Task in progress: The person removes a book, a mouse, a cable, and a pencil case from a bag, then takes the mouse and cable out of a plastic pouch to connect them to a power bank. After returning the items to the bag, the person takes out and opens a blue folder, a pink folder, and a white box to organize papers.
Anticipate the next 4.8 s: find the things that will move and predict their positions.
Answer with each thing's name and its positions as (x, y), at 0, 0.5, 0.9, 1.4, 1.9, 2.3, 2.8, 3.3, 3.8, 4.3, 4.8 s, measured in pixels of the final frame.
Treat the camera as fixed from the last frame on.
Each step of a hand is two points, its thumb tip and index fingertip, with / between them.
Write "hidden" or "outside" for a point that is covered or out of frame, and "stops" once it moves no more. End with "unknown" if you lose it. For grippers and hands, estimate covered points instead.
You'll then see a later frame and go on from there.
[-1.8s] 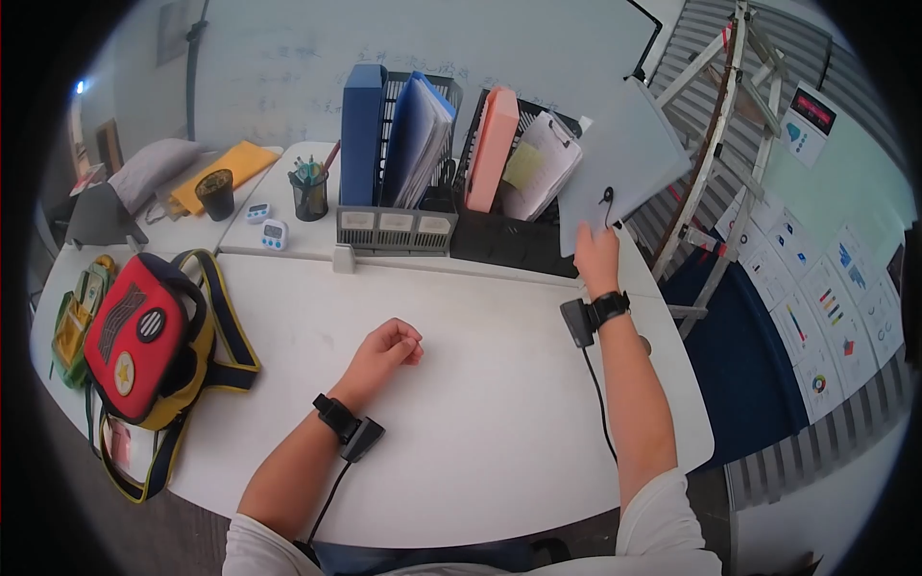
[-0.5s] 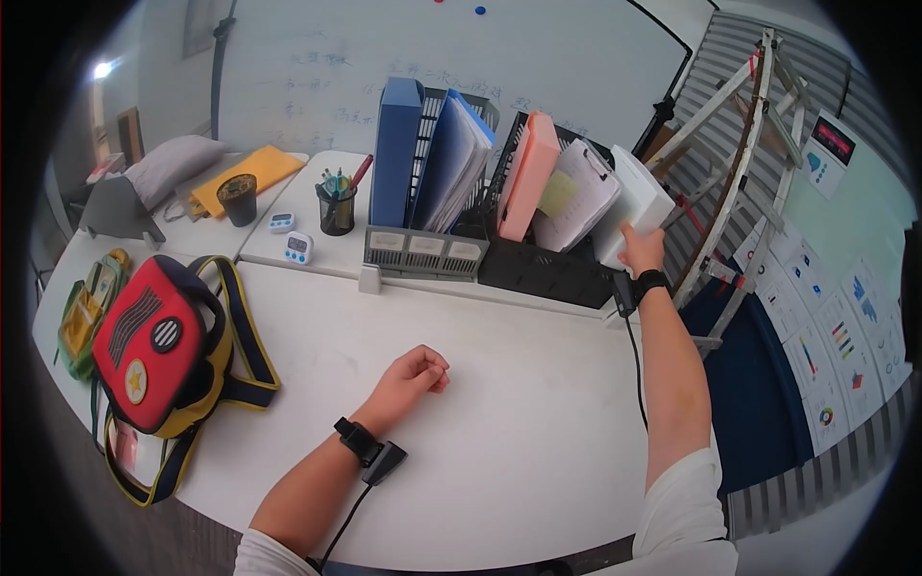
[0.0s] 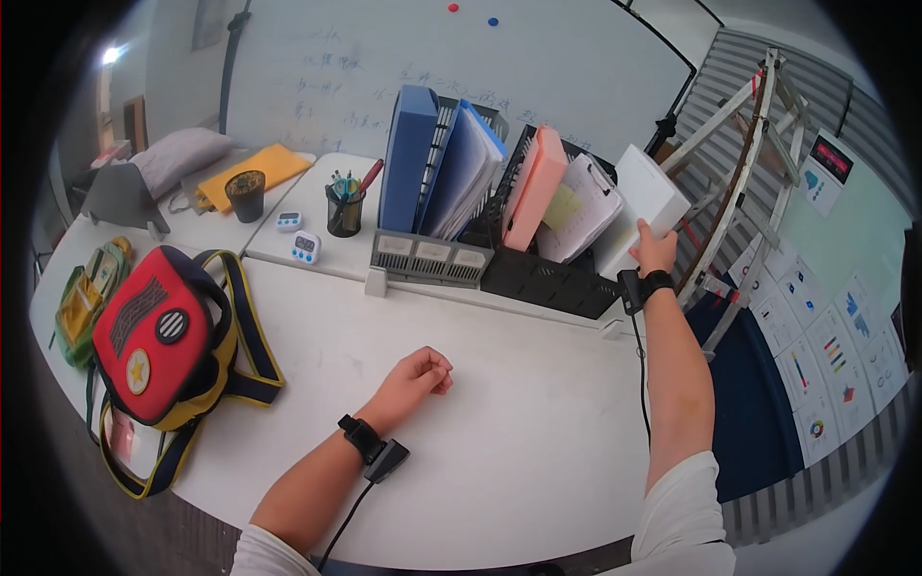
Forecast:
white plastic file box: (643, 204) (731, 156) (748, 263) (604, 383) (589, 390) (518, 427) (470, 504) (476, 498) (478, 489) (459, 490) (481, 426)
left hand: (443, 369)/(449, 372) (444, 371)/(449, 375) (459, 381)/(460, 373) (551, 473)/(580, 493) (532, 441)/(524, 413) (549, 540)/(533, 512) (525, 528)/(539, 486) (521, 411)/(506, 396) (509, 384)/(500, 391) (480, 387)/(463, 381) (380, 460)/(386, 450)
right hand: (641, 218)/(657, 229) (757, 195)/(765, 202) (789, 352)/(785, 336) (661, 423)/(635, 397) (678, 433)/(640, 411) (597, 466)/(596, 437) (520, 411)/(506, 388) (561, 411)/(541, 412) (548, 397)/(540, 406) (546, 429)/(545, 417) (550, 502)/(568, 471)

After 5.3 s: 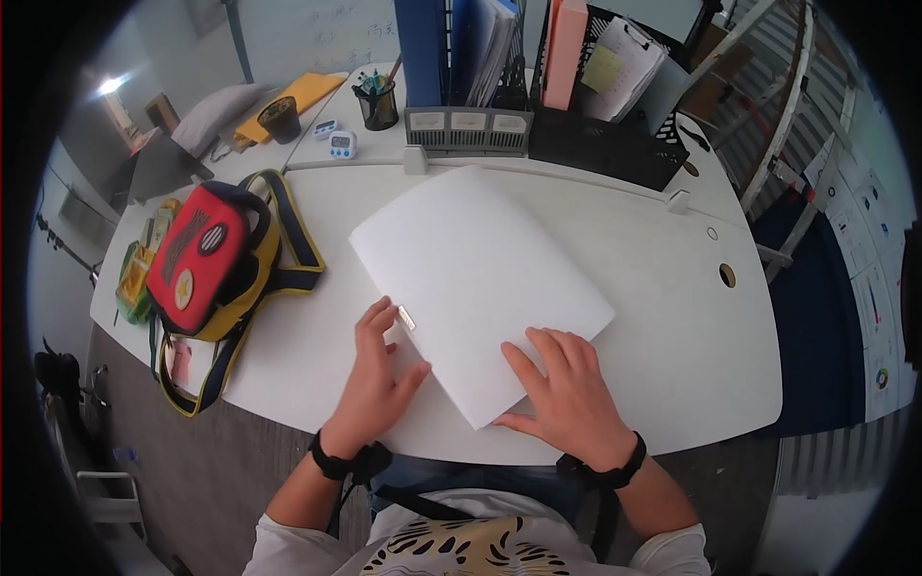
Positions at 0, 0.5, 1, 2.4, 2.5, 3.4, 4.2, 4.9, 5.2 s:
white plastic file box: (483, 291) (485, 273) (488, 263) (585, 275) (578, 274) (563, 261) (553, 274) (518, 270) (538, 272)
translucent plastic pouch: hidden hidden hidden (504, 282) (504, 282) (483, 263) (699, 275) (732, 334) (768, 338)
left hand: (418, 364)/(400, 316) (449, 395)/(433, 345) (433, 386)/(441, 332) (593, 428)/(620, 370) (602, 421)/(637, 369) (589, 413)/(614, 367) (558, 364)/(577, 338) (556, 399)/(561, 350) (614, 408)/(618, 345)
right hand: (501, 419)/(513, 353) (473, 405)/(481, 343) (477, 394)/(488, 329) (752, 307)/(753, 293) (747, 319)/(754, 303) (492, 254)/(502, 261) (732, 269)/(724, 250) (758, 316)/(781, 296) (731, 311)/(738, 280)

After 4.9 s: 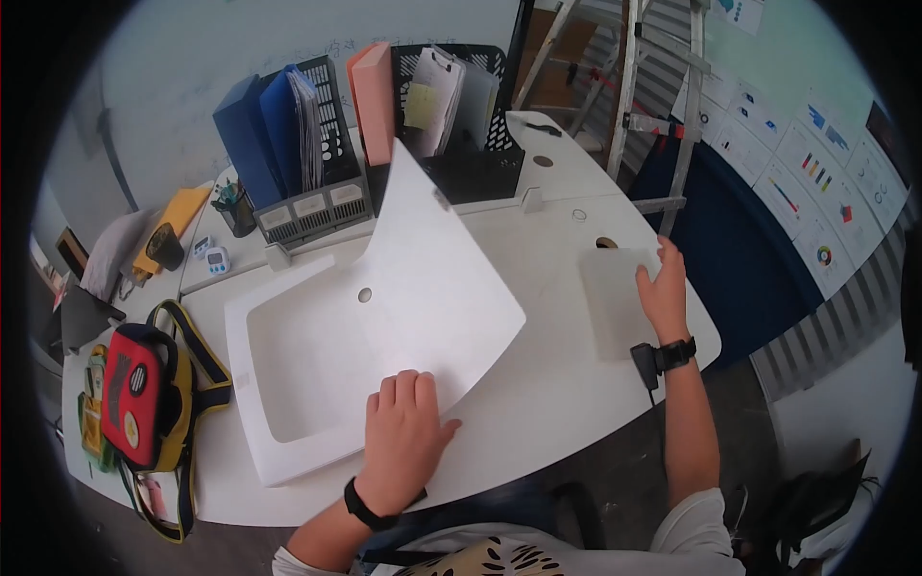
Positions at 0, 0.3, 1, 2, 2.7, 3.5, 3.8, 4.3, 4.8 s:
white plastic file box: (367, 334) (375, 332) (402, 336) (388, 341) (365, 340) (357, 343) (362, 340) (257, 361) (274, 360)
translucent plastic pouch: (619, 302) (638, 298) (620, 302) (598, 298) (436, 273) (291, 367) (291, 367) hidden hidden
left hand: (449, 432)/(429, 390) (502, 424)/(471, 370) (491, 448)/(486, 399) (486, 451)/(484, 406) (485, 455)/(478, 410) (483, 459)/(469, 417) (397, 470)/(388, 446) (247, 443)/(227, 425) (247, 443)/(245, 426)
right hand: (644, 273)/(661, 244) (580, 292)/(586, 257) (648, 305)/(667, 284) (625, 314)/(638, 306) (512, 279)/(502, 248) (496, 300)/(516, 252) (541, 330)/(541, 297) (252, 449)/(221, 396) (317, 378)/(326, 333)

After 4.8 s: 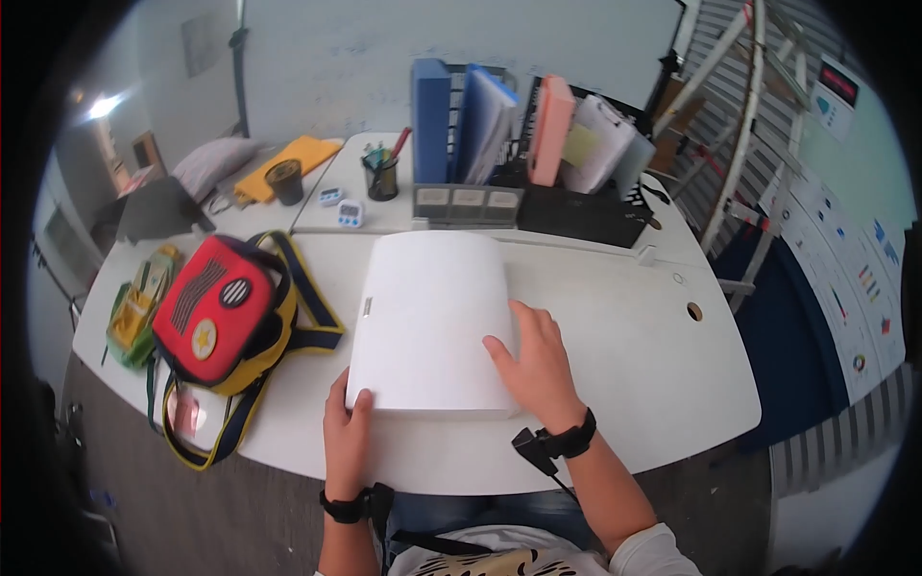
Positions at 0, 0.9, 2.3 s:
white plastic file box: (435, 321) (659, 263) (667, 120)
left hand: (367, 393)/(360, 376) (628, 433)/(619, 374) (486, 450)/(492, 441)
right hand: (481, 349)/(501, 312) (643, 398)/(670, 335) (657, 141)/(674, 150)

